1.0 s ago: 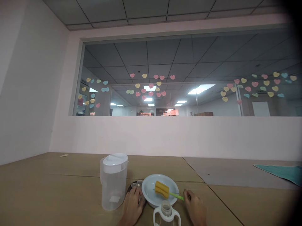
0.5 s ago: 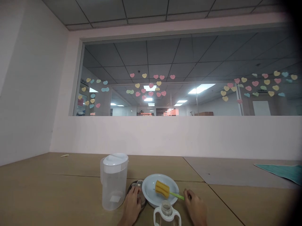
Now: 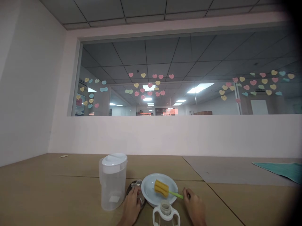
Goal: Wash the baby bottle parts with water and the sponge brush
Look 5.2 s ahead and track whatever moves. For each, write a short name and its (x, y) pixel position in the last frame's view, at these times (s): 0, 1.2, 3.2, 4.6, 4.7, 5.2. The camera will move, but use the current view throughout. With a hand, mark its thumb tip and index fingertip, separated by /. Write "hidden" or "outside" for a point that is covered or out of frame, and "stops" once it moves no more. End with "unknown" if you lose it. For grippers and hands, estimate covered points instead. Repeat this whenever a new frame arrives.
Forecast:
yellow sponge brush with green handle: (166, 190) (167, 188) hidden (175, 182) stops
left hand: (136, 201)/(142, 191) (157, 201)/(159, 190) (139, 197)/(141, 199) (143, 200)/(142, 200) (143, 200)/(143, 200) (143, 197)/(138, 188)

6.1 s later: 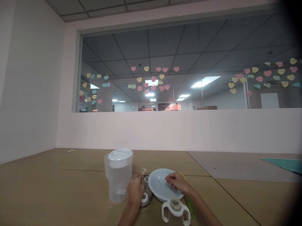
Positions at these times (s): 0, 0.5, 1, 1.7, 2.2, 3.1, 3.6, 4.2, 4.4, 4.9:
thin wire straw brush: (163, 180) (179, 174) (170, 182) (167, 182) (170, 180) (163, 182) (166, 181) stops
clear straw with disc and weighted ball: (143, 174) (156, 178) (159, 186) (158, 184) (159, 184) (160, 185) (161, 183) (163, 184) stops
left hand: (141, 178)/(144, 179) (158, 176)/(161, 173) (163, 184)/(166, 180) (161, 183)/(162, 180) (162, 182)/(163, 180) (163, 181)/(166, 181) (163, 183)/(165, 181) (166, 184)/(170, 187) (166, 184)/(170, 186) (166, 183)/(170, 184)
right hand: (165, 178)/(167, 182) (191, 165)/(185, 169) (180, 181)/(175, 185) (175, 182)/(170, 186) (180, 178)/(175, 181) (165, 180)/(163, 191) (172, 174)/(165, 183) (170, 176)/(164, 181) (171, 175)/(166, 180) (167, 180)/(166, 183)

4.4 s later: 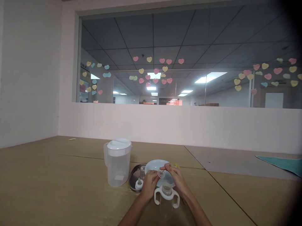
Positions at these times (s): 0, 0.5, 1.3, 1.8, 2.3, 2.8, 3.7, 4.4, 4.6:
thin wire straw brush: (162, 171) (162, 171) (165, 167) (167, 168) (167, 170) (164, 171) (172, 171) (167, 168) (169, 169)
clear straw with disc and weighted ball: (159, 174) (159, 172) (159, 170) (161, 170) (160, 171) (159, 174) (159, 171) (163, 160) (164, 164)
left hand: (161, 173)/(165, 175) (161, 172)/(165, 173) (160, 172)/(161, 171) (161, 171)/(162, 170) (160, 172)/(161, 172) (161, 174)/(162, 175) (157, 170)/(158, 173) (163, 158)/(165, 160) (165, 165)/(167, 167)
right hand: (166, 165)/(161, 170) (162, 170)/(161, 172) (171, 166)/(169, 166) (175, 168)/(173, 167) (176, 168)/(174, 167) (171, 170)/(169, 169) (180, 163)/(179, 164) (176, 167)/(175, 171) (176, 168)/(175, 171)

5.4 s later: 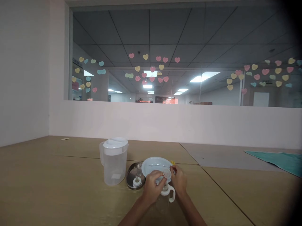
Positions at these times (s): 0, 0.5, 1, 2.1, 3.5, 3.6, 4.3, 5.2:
thin wire straw brush: (160, 166) (160, 168) (160, 173) hidden (155, 172) stops
clear baby bottle with white handles: (165, 194) (165, 194) (165, 194) (165, 194) (165, 194) (165, 194) (162, 198) (162, 200)
clear straw with disc and weighted ball: (166, 176) (162, 189) (162, 189) (162, 189) (162, 189) (162, 189) (162, 189) hidden
white bottle collar with nipple: (137, 181) (138, 180) (139, 180) (155, 171) (162, 168) (170, 163) (172, 175) (162, 182)
left hand: (167, 176)/(170, 176) (145, 171)/(148, 170) (136, 171)/(136, 173) (153, 170)/(152, 164) (153, 171)/(155, 165) (156, 180)/(157, 168) (161, 190)/(160, 176) (163, 195)/(160, 171)
right hand: (172, 166)/(171, 169) (173, 168)/(172, 172) (172, 167)/(171, 171) (156, 174)/(154, 166) (160, 170)/(164, 163) (166, 164)/(170, 160) (171, 178)/(174, 170) (167, 180)/(161, 180)

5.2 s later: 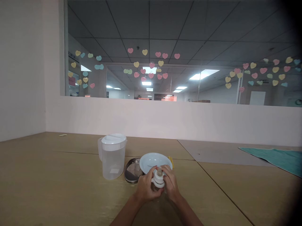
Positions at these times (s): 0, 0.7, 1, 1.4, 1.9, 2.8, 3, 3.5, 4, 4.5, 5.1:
clear dome bottle cap: (137, 166) (137, 166) (137, 166) (137, 166) (137, 166) (137, 166) (137, 166) (137, 166) (137, 166) (136, 165) (160, 171)
left hand: (160, 188)/(157, 166) (158, 184)/(156, 173) (160, 186)/(158, 171) (160, 185)/(160, 170) (160, 185)/(159, 175) (156, 186)/(158, 172) (151, 175)/(150, 165) (140, 166)/(139, 159) (135, 170)/(137, 164) (137, 167)/(135, 164) (156, 181)/(157, 171)
right hand: (164, 175)/(158, 175) (152, 198)/(148, 194) (162, 184)/(160, 180) (164, 176)/(164, 167) (164, 175)/(162, 165) (156, 176)/(158, 172) (156, 175)/(158, 171) (155, 176)/(157, 171) (155, 177)/(156, 172) (155, 176)/(157, 170) (159, 178)/(163, 167)

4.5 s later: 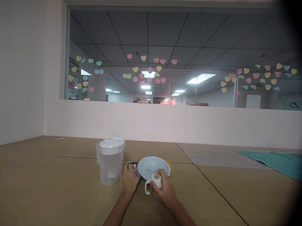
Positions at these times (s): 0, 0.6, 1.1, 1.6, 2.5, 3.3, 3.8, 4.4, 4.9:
clear dome bottle cap: (134, 169) (158, 175) (157, 174) (158, 175) (157, 176) (156, 174) (158, 175) (163, 172) (165, 167)
left hand: (136, 172)/(134, 168) (154, 185)/(155, 175) (155, 185)/(154, 170) (156, 185)/(155, 170) (155, 184)/(154, 171) (153, 186)/(152, 168) (160, 187)/(155, 169) (161, 188)/(158, 172) (161, 188)/(157, 172)
right hand: (153, 181)/(155, 174) (157, 182)/(161, 170) (156, 181)/(160, 168) (156, 182)/(160, 169) (156, 183)/(160, 170) (158, 181)/(159, 168) (159, 179)/(160, 169) (163, 178)/(167, 167) (165, 169)/(165, 161)

